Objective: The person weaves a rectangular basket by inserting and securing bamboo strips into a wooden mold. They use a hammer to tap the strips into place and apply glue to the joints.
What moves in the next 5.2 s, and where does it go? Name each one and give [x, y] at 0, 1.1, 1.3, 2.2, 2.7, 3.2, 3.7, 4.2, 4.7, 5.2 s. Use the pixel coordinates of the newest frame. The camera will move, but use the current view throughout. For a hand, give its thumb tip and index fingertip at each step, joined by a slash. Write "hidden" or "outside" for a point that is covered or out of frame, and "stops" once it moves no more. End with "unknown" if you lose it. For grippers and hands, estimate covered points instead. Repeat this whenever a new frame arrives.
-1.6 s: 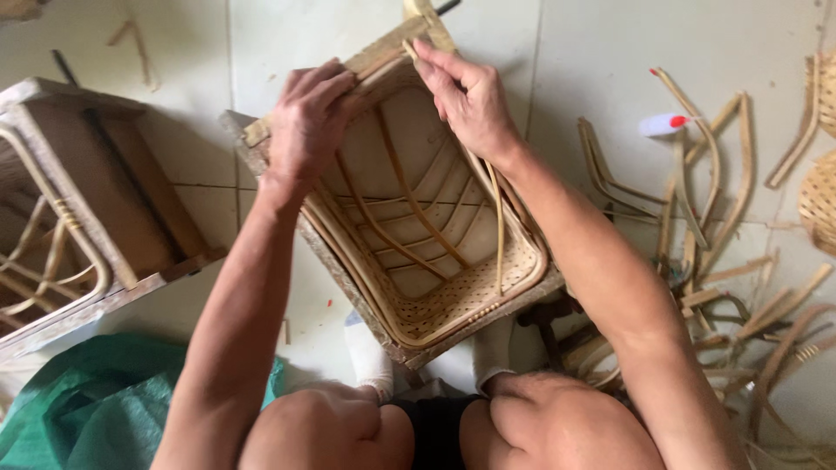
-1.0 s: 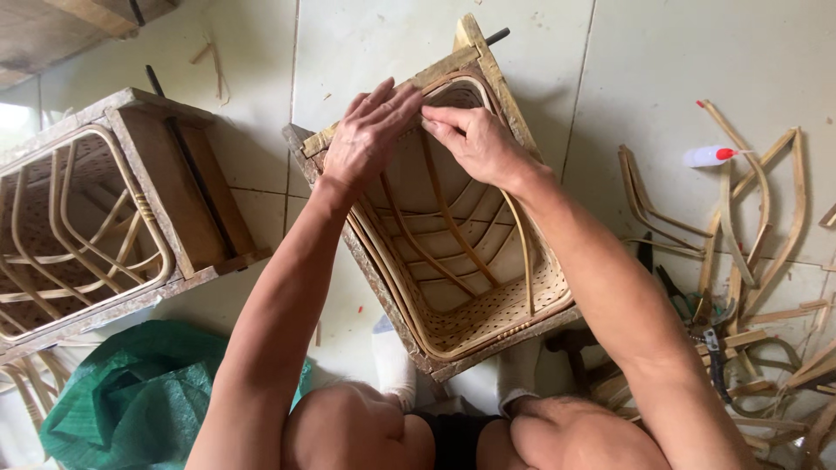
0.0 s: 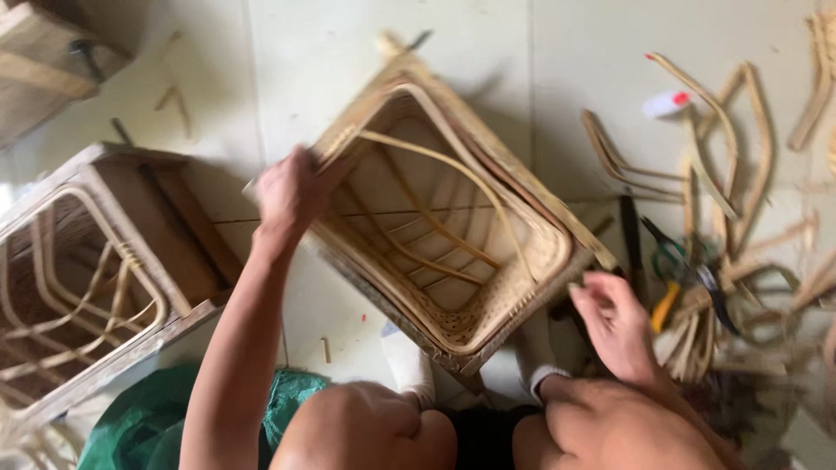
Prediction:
wooden mold with woven basket: [428, 209] [432, 218] [452, 217] [453, 203] [444, 208] [435, 208] [440, 202] [443, 197] [455, 192] [455, 183]
hammer: hidden [707, 263] [589, 161] [309, 219] [309, 169] [301, 111] [313, 102] [287, 171] [327, 200] [312, 260]
left hand: [347, 164]/[309, 171] [318, 252]/[299, 249] [341, 248]/[315, 256] [345, 244]/[277, 224] [349, 240]/[292, 217] [339, 218]/[318, 216] [334, 220]/[316, 216] [331, 225]/[308, 207] [351, 200]/[304, 180] [343, 192]/[319, 188]
right hand: [564, 291]/[579, 268] [709, 299]/[710, 294] [602, 223]/[567, 234] [333, 249]/[329, 215] [328, 194]/[341, 205] [324, 133]/[331, 141] [339, 130]/[346, 131] [313, 190]/[313, 172] [367, 229]/[354, 200] [345, 283]/[332, 252]

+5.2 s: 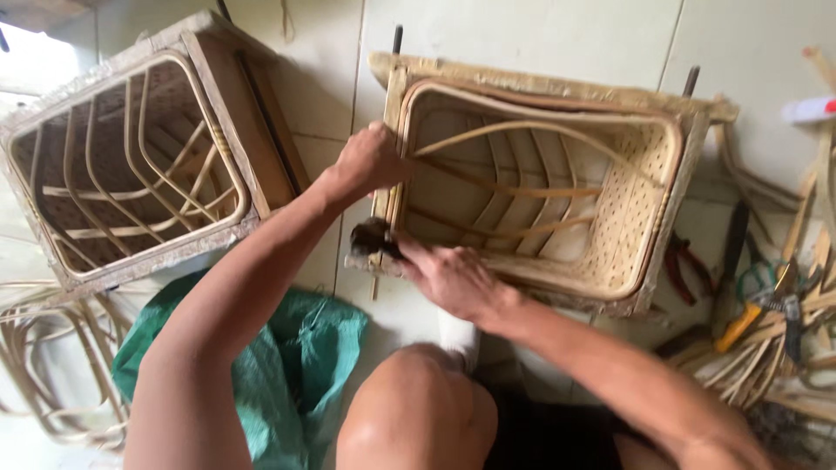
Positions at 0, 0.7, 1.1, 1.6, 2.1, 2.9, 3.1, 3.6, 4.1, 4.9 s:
wooden mold with woven basket: [533, 185] [548, 208] [501, 211] [514, 212] [528, 205] [521, 192] [518, 198] [524, 204] [511, 205] [500, 203]
hammer: [372, 239] [590, 370] [717, 280] [704, 287] [761, 328] [369, 206] [417, 202] [740, 329] [658, 307] [679, 312]
left hand: [411, 170]/[384, 161] [505, 319]/[515, 269] [530, 334]/[517, 292] [539, 338]/[528, 292] [518, 320]/[527, 288] [538, 329]/[539, 299] [542, 335]/[552, 284] [512, 333]/[520, 281] [544, 305]/[538, 292] [524, 311]/[515, 284]
right hand: [404, 271]/[396, 235] [645, 398]/[627, 358] [739, 335]/[731, 322] [715, 332]/[705, 316] [762, 373]/[751, 374] [402, 225]/[388, 198] [468, 240]/[446, 206] [730, 363]/[735, 353] [647, 339]/[663, 331] [817, 182]/[814, 177]

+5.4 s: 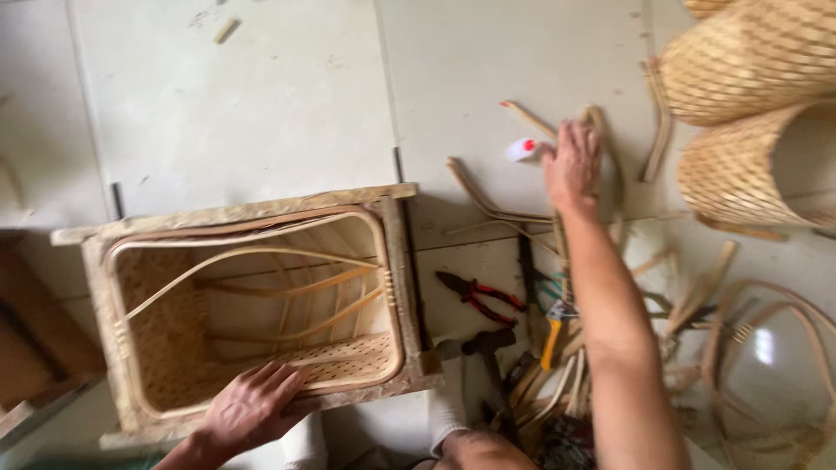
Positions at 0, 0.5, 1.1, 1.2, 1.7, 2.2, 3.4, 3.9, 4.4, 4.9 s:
wooden mold with woven basket: [255, 313] [256, 322] [237, 314] [226, 306] [235, 300] [223, 322] [270, 289] [266, 288] [281, 289] [292, 286]
long red-tipped bamboo strip: [559, 141] [435, 194] [46, 362] [128, 330] [197, 330] [217, 322] [283, 271] stops
left hand: [316, 405]/[307, 374] [260, 400]/[245, 387] [105, 382]/[83, 377] [98, 381]/[77, 376] [112, 375]/[71, 368] [101, 393]/[74, 369] [330, 216]/[299, 186] [322, 213]/[277, 187] [304, 218]/[256, 183] [296, 219]/[256, 180]
right hand: [547, 148]/[564, 122] [512, 211]/[505, 181] outside [20, 364]/outside [89, 377]/[57, 370] [98, 382]/[97, 366] [498, 295]/[498, 274] [480, 283]/[490, 261] [442, 265]/[443, 250] [400, 268]/[400, 252]

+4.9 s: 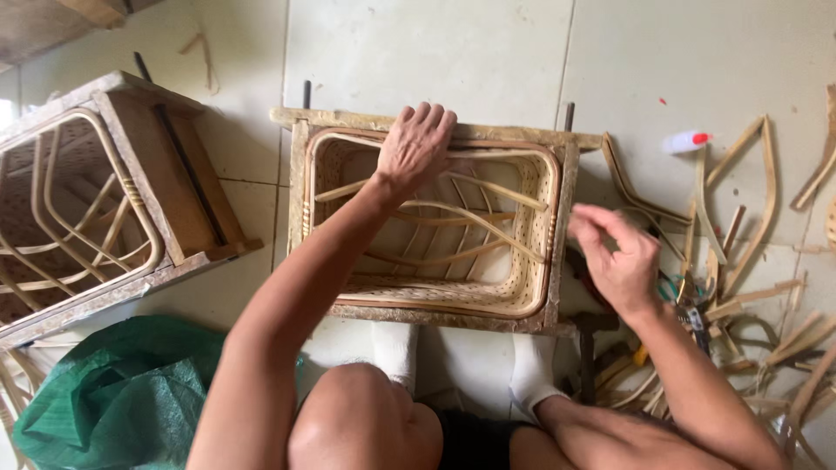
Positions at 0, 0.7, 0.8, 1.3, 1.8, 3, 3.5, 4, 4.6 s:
long arched bamboo strip: [451, 175] [443, 176] [451, 181] [434, 177] [433, 174] [450, 172] stops
short bent bamboo strip: [631, 196] [631, 196] [631, 196] [631, 196] [631, 196] [631, 196] [631, 196] [612, 179] [571, 194]
left hand: [459, 161]/[438, 117] [438, 132]/[437, 123] [453, 144]/[438, 121] [410, 165]/[400, 101] [407, 158]/[403, 109] [456, 169]/[418, 124] [473, 163]/[434, 125] [476, 162]/[434, 126] [478, 155]/[439, 119]
right hand: [578, 216]/[578, 204] [470, 146]/[461, 167] [473, 158]/[469, 176] [461, 177]/[462, 182] [474, 146]/[463, 160] [491, 156]/[494, 126] [506, 155]/[516, 119] [600, 176]/[608, 176] [572, 173]/[574, 143]

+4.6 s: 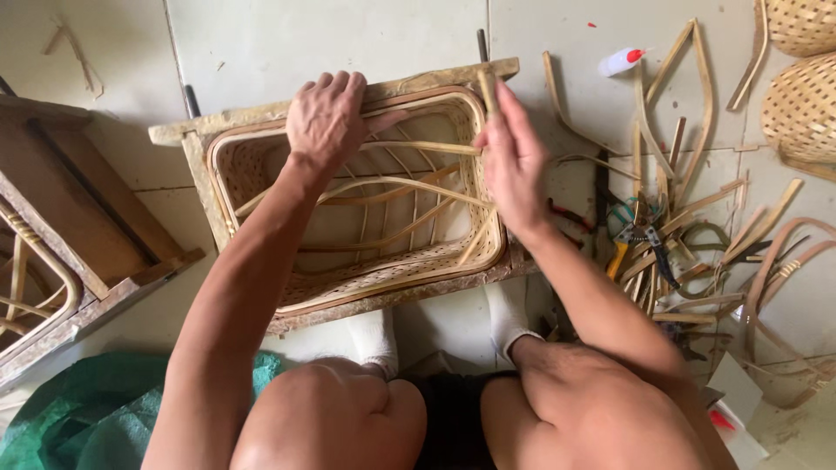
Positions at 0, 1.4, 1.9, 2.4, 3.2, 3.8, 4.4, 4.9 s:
short bent bamboo strip: [500, 144] [484, 208] stops
short bent bamboo strip: [564, 121] [570, 87] [534, 151] [430, 194] [431, 207] [436, 207] [443, 192] [443, 192]
thin curved bamboo sliver: [584, 158] [584, 158] [584, 158] [584, 158] [584, 158] [584, 158] [569, 154] [483, 134]
left hand: [403, 117]/[354, 84] [398, 122]/[351, 99] [399, 116]/[352, 85] [398, 117]/[350, 85] [376, 122]/[355, 89] [364, 123]/[347, 101] [366, 131]/[346, 78] [377, 306]/[373, 291]
right hand: [498, 120]/[494, 85] [577, 60]/[573, 63] [535, 60]/[526, 82] [413, 137]/[405, 107] [399, 143]/[391, 125] [393, 150]/[392, 126] [556, 153]/[550, 149] [483, 113]/[480, 75]

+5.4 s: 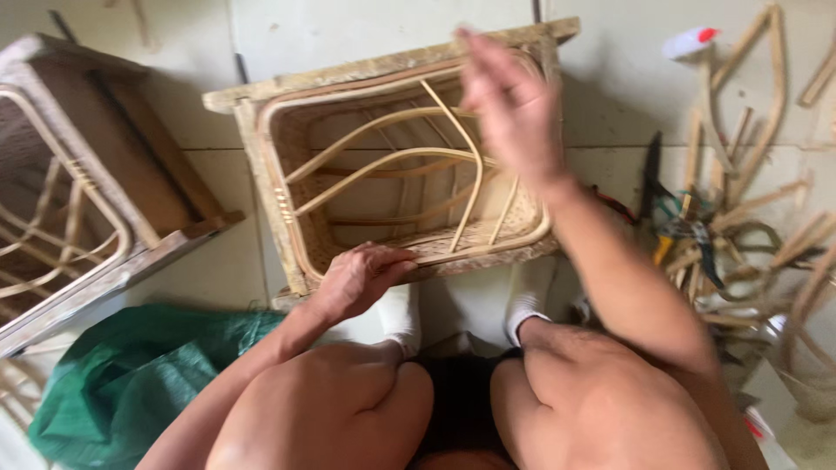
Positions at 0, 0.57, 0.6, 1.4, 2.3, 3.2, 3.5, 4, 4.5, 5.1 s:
wooden mold with woven basket: [405, 163] [386, 169] [385, 170] [388, 171] [402, 167] [398, 160] [400, 154] [395, 171] [398, 163] [385, 177]
hammer: [585, 253] [585, 253] [585, 253] [506, 273] [613, 234] [508, 285] [469, 259] [604, 278] [573, 253] [538, 279]
thin curved bamboo sliver: [490, 98] [562, 144] [566, 146] [640, 193] stops
left hand: [411, 270]/[415, 255] [422, 269]/[428, 255] [423, 268]/[428, 254] [423, 260]/[420, 252] [425, 265]/[430, 248] [421, 261]/[424, 252] [420, 260]/[423, 254] [404, 248]/[414, 235] [404, 78]/[357, 38] [410, 275]/[411, 260]
right hand: [478, 80]/[471, 47] [591, 260]/[610, 246] [584, 271]/[604, 258] [546, 304]/[539, 286] [608, 280]/[600, 257] [555, 303]/[546, 280] [506, 289]/[498, 264] [617, 304]/[620, 291] [596, 298]/[601, 296] [505, 206]/[498, 183]

